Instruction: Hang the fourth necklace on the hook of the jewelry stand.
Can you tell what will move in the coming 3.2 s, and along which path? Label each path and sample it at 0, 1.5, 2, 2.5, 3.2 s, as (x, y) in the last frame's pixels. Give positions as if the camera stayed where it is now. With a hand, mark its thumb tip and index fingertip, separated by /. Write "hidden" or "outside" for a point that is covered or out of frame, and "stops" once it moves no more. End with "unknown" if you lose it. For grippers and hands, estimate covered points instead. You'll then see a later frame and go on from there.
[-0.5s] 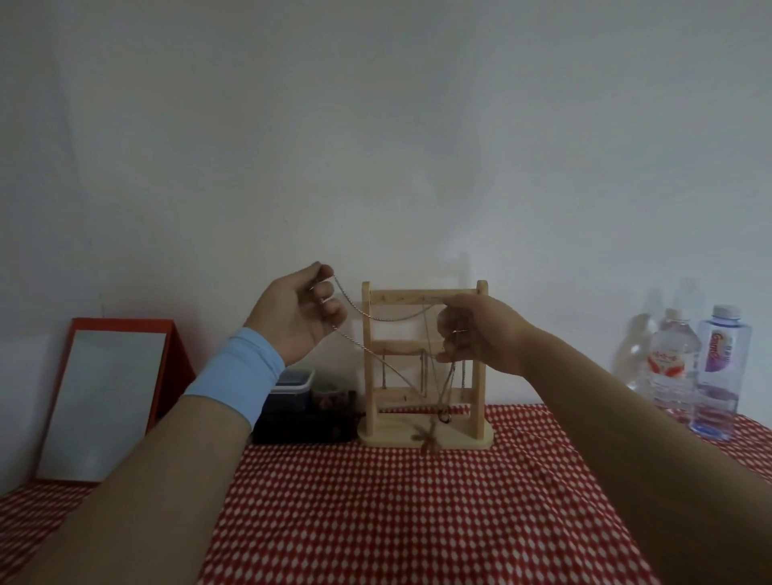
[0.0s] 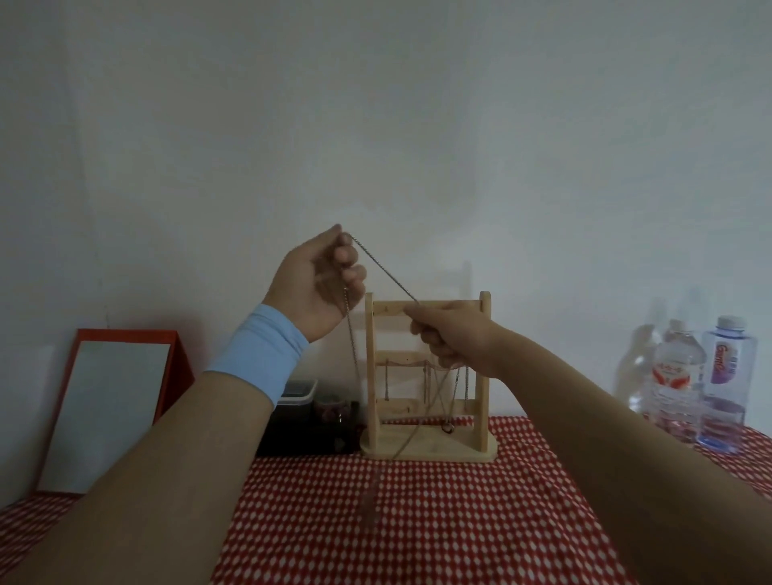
silver chain necklace with leaf pendant: (386, 374) (418, 357) (417, 350) (404, 373) (407, 380)
left hand: (345, 230)/(347, 245) (379, 317)/(382, 324) (383, 303)/(380, 318) (397, 348)/(400, 353) (393, 419)/(397, 412)
right hand: (406, 307)/(416, 334) (444, 317)/(446, 332) (438, 304)/(446, 325) (414, 369)/(408, 381) (405, 429)/(404, 422)

